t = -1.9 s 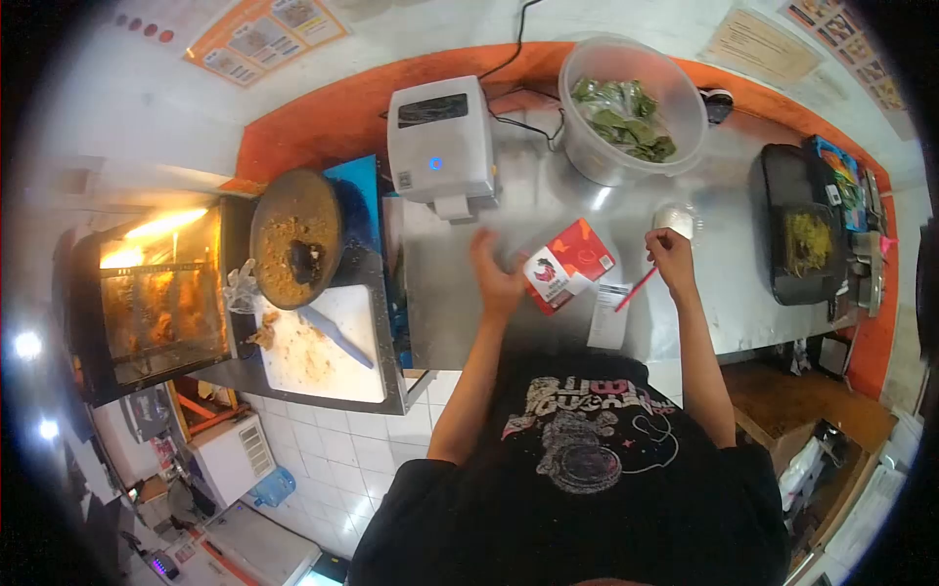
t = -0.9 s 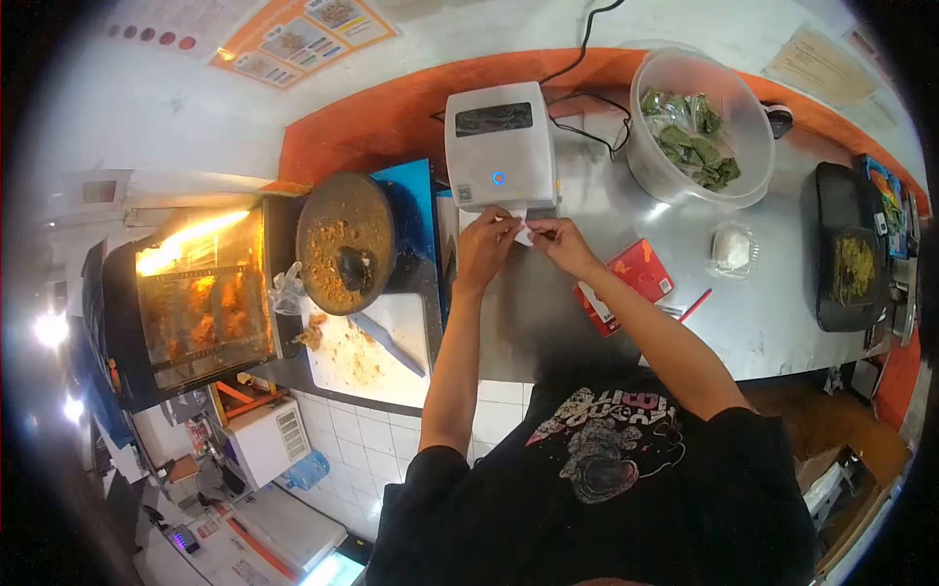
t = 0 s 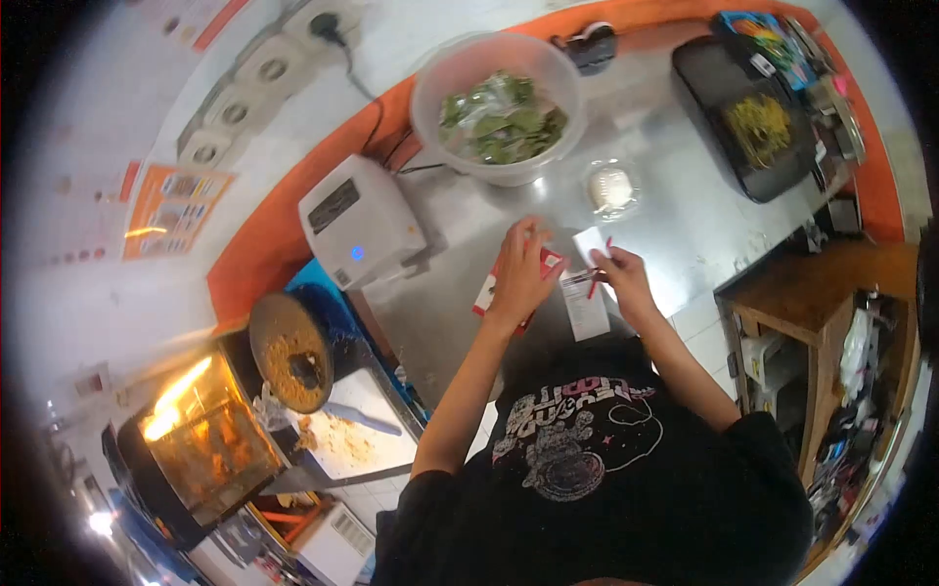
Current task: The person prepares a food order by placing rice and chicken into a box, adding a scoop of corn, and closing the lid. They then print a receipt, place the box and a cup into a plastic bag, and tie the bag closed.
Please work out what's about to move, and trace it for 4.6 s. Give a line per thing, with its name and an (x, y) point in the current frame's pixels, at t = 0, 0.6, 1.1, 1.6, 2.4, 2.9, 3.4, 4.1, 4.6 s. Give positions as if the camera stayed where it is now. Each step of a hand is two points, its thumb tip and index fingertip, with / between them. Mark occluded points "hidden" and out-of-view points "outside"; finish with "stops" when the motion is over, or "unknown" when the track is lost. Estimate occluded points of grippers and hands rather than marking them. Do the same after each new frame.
red food box: (522, 284) (522, 284) (522, 284) (522, 284) (522, 284) (522, 284) (522, 284) (560, 306) (812, 356)
clear plastic container of rice: (610, 189) (621, 207) (662, 227) (642, 279) (500, 334) (437, 321) (493, 288) (554, 304) (807, 352)
small white label sticker: (590, 245) (689, 262) (737, 270) (709, 309) (520, 388) (459, 320) (525, 295) hidden hidden
white paper receipt: (584, 306) (584, 306) (584, 306) (584, 306) (584, 306) (576, 327) (547, 287) (578, 319) (741, 343)
left hand: (564, 261)/(546, 233) (635, 202)/(603, 179) (655, 204)/(660, 197) (633, 261)/(637, 231) (447, 318)/(500, 289) (399, 312)/(426, 291) (474, 271)/(466, 258) (560, 301)/(547, 298) (822, 349)/(811, 326)
right hand: (595, 254)/(589, 257) (685, 267)/(678, 274) (730, 265)/(727, 278) (694, 305)/(705, 314) (530, 381)/(573, 363) (585, 343)/(595, 345) (551, 280)/(557, 268) (558, 284)/(562, 264) (836, 368)/(825, 358)

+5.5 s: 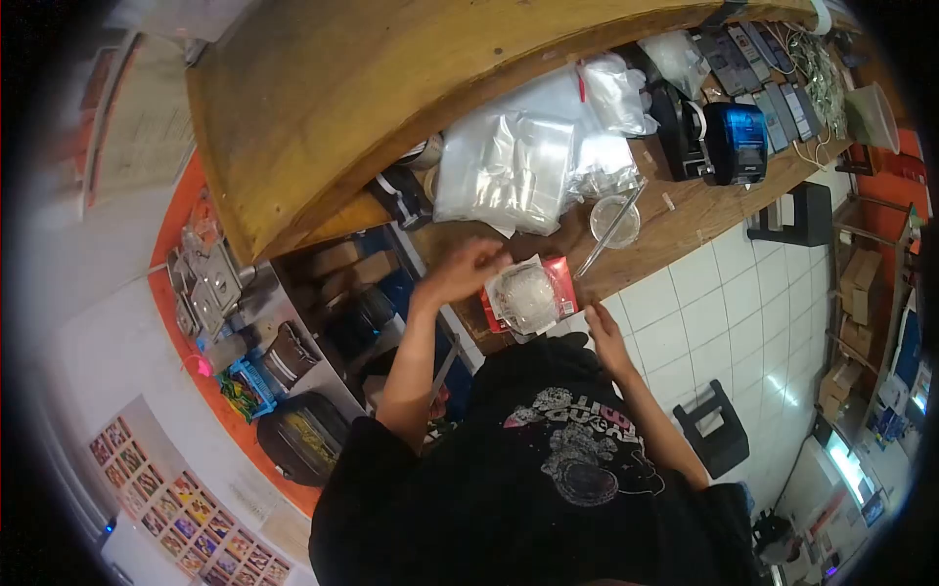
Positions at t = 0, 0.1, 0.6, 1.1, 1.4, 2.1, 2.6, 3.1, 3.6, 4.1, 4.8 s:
clear plastic carrier bag: (499, 168) (499, 168) (502, 167) (530, 156) (559, 195) (670, 517) (738, 422) (774, 372) (767, 365) (783, 399) (645, 430)
left hand: (513, 274)/(499, 248) (506, 218)/(502, 212) (501, 196)/(500, 183) (488, 121)/(488, 116) (489, 149)/(485, 144) outside/(511, 551) (627, 467)/(619, 433) (771, 391)/(764, 378) (690, 394)/(689, 414) (637, 421)/(623, 439) (624, 514)/(631, 501)
right hand: (590, 309)/(590, 303) (608, 323)/(600, 324) (615, 348)/(614, 349) (643, 356)/(640, 355) (677, 345)/(673, 339) (707, 487)/(681, 489) (798, 407)/(793, 398) (749, 383)/(754, 375) (788, 366)/(789, 365) (847, 368)/(850, 366) (623, 365)/(625, 343)

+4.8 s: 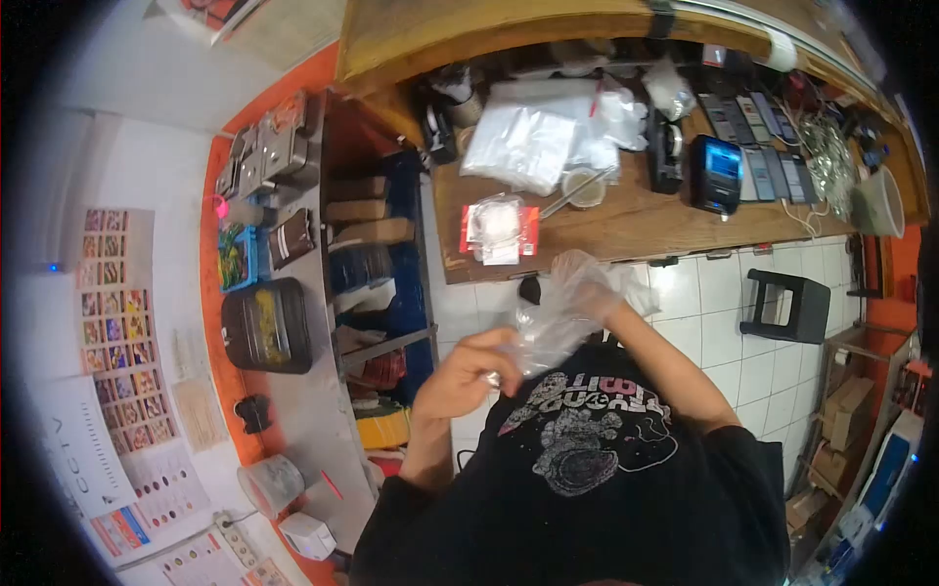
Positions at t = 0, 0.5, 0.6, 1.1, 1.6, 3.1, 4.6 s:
red food box: (499, 230) (499, 230) (499, 230) (499, 230) (501, 229) (478, 226) (499, 228)
clear plastic container of rice: (499, 224) (497, 221) (494, 221) (511, 137) (510, 126) (550, 142) (495, 226)
white paper receipt: (500, 253) (500, 253) (500, 253) (500, 253) (477, 226) (450, 197) hidden
clear plastic carrier bag: (555, 319) (398, 292) (385, 288) (370, 280) (357, 262) (444, 199) (451, 205)
left hand: (505, 378)/(516, 363) (359, 330)/(350, 299) (351, 323)/(339, 294) (339, 313)/(323, 279) (329, 295)/(317, 265) (387, 242)/(402, 206) (414, 241)/(400, 193)
right hand: (558, 295)/(565, 278) (490, 225)/(518, 199) (485, 229)/(517, 194) (500, 142)/(528, 132) (486, 250)/(463, 196) (526, 123)/(558, 115) (572, 177)/(564, 166)

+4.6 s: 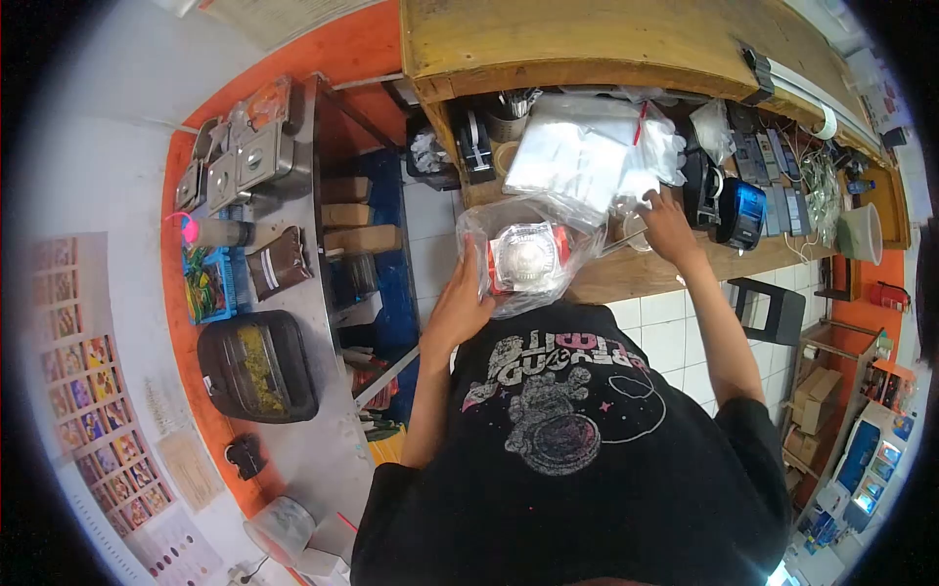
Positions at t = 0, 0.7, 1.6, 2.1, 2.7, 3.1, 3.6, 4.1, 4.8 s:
clear plastic carrier bag: (528, 253) (521, 258) (531, 255) (529, 250) (562, 244) (527, 242) (564, 234) (561, 240) (550, 241)
wrapped drinking straw: (627, 239) (498, 215) hidden hidden hidden hidden hidden hidden hidden
left hand: (485, 296)/(464, 235) (476, 269)/(451, 217) (478, 282)/(432, 213) (519, 275)/(519, 229) (562, 239)/(568, 207) (525, 238)/(508, 228) (555, 234)/(547, 217) (563, 239)/(551, 223) (547, 244)/(539, 233)
right hand: (645, 226)/(637, 213) (527, 217)/(523, 212) (633, 247)/(631, 189) (544, 259)/(545, 241) (702, 167)/(696, 160) (714, 141)/(713, 140) (731, 138)/(732, 135) (587, 204)/(581, 201) (564, 243)/(556, 242)

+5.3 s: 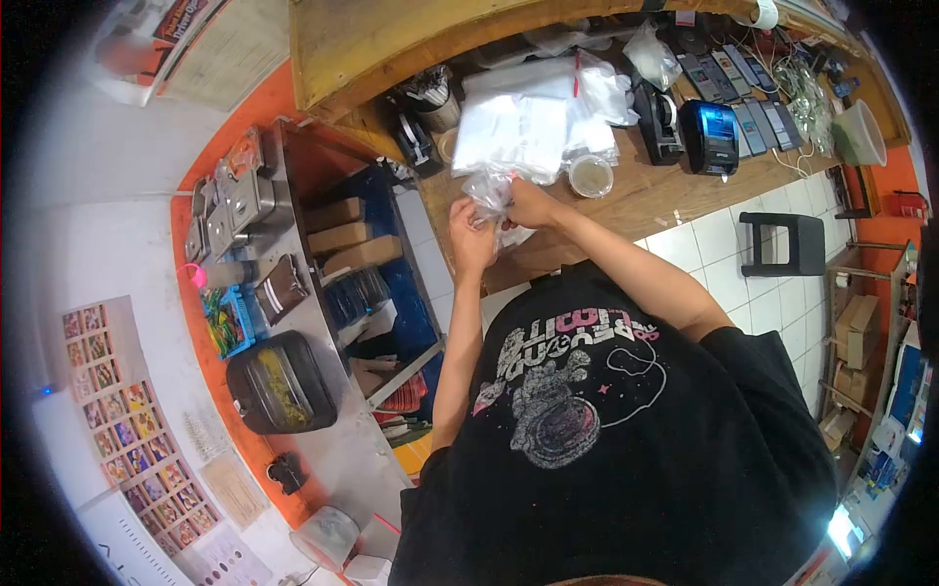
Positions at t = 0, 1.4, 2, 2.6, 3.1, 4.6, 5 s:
left hand: (491, 218)/(488, 204) (489, 212)/(486, 204) (486, 220)/(479, 207) (485, 230)/(482, 216) (495, 216)/(484, 206) (468, 239)/(459, 238) (551, 261)/(536, 258)
right hand: (505, 215)/(499, 212) (505, 202)/(498, 201) (500, 216)/(495, 207) (504, 217)/(510, 206) (512, 215)/(511, 216) (676, 69)/(671, 69) (586, 17)/(587, 9)

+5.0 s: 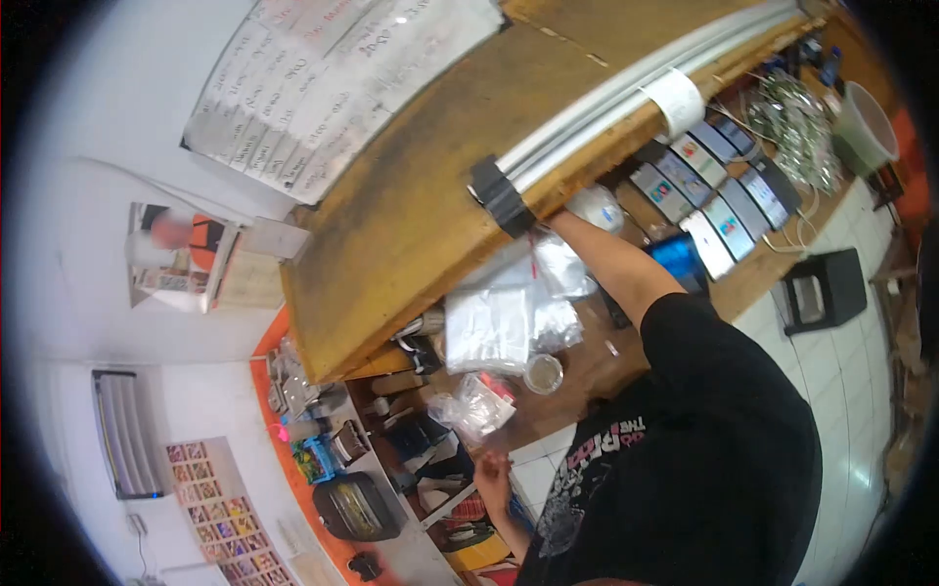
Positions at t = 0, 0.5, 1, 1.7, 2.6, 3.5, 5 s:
stack of small clear plastic bags: hidden hidden (582, 307) (603, 370) (564, 372) (586, 372) (511, 383)
left hand: (501, 458)/(494, 454) (524, 438)/(513, 429) (525, 347)/(526, 331) (570, 372)/(559, 361) (522, 382)/(507, 374) (529, 370)/(533, 368) (513, 445)/(494, 418)
right hand: (514, 197)/(514, 185) (517, 203)/(515, 193) (615, 286)/(609, 291) (618, 365)/(607, 358) (579, 367)/(561, 361) (579, 367)/(550, 353) (520, 440)/(523, 439)

